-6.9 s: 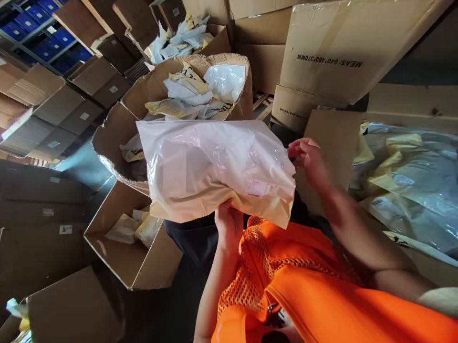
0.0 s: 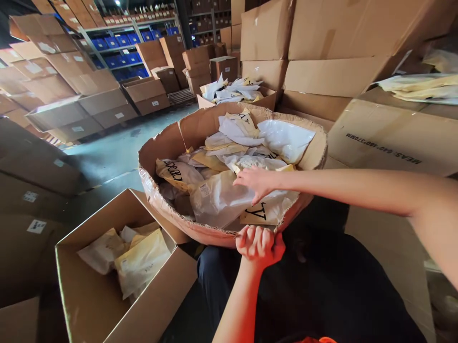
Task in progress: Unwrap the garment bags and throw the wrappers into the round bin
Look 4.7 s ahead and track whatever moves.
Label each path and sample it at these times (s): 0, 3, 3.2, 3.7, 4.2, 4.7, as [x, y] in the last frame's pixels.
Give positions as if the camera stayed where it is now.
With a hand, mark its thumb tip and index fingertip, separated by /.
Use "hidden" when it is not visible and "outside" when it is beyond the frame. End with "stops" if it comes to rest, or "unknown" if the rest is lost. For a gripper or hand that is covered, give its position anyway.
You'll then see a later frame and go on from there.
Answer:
round cardboard bin: [233, 176] [277, 181] stops
white and yellow garment bag: [223, 198] [269, 267] [272, 257] [331, 292] [343, 285] [312, 317]
left hand: [276, 234]/[271, 235] outside outside outside/[268, 292] outside/[324, 327] outside/[210, 318]
right hand: [253, 205]/[232, 184] [298, 251]/[297, 252] [303, 263]/[301, 270] [386, 338]/[391, 329] outside outside/[380, 279]

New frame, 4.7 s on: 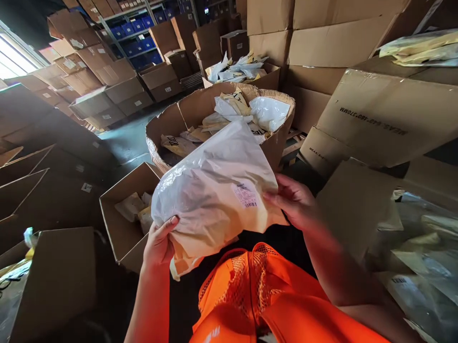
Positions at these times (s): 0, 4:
white and yellow garment bag: [215, 191] [227, 182]
left hand: [178, 215]/[174, 202] [164, 172]/[195, 175]
right hand: [269, 192]/[257, 176] [311, 172]/[306, 170]

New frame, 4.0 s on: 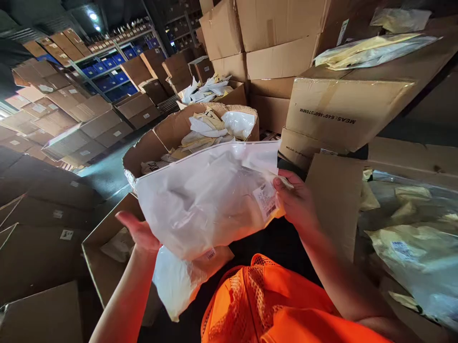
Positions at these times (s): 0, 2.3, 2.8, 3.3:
white and yellow garment bag: [211, 198] [430, 263] stops

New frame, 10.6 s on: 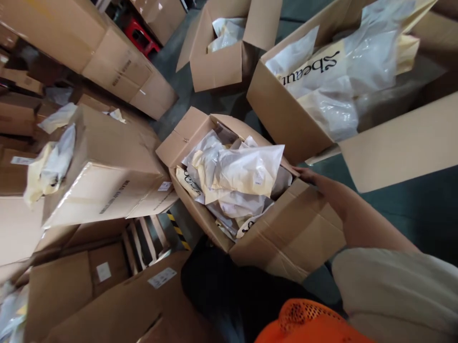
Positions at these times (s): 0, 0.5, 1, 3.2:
open cardboard box of garment bags: hidden [250, 184] [221, 180] [221, 180]

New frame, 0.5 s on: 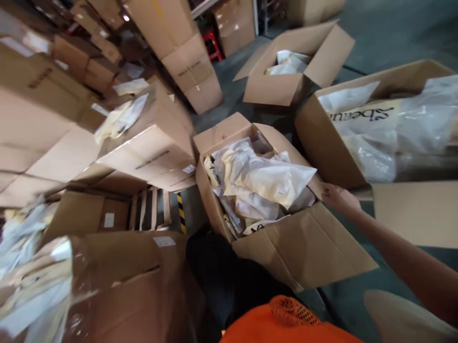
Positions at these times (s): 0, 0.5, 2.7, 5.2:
open cardboard box of garment bags: [265, 195] [240, 180] stops
white and yellow garment bag: hidden outside hidden [158, 322]
right hand: [321, 192]/[316, 188] outside/[108, 342] unknown

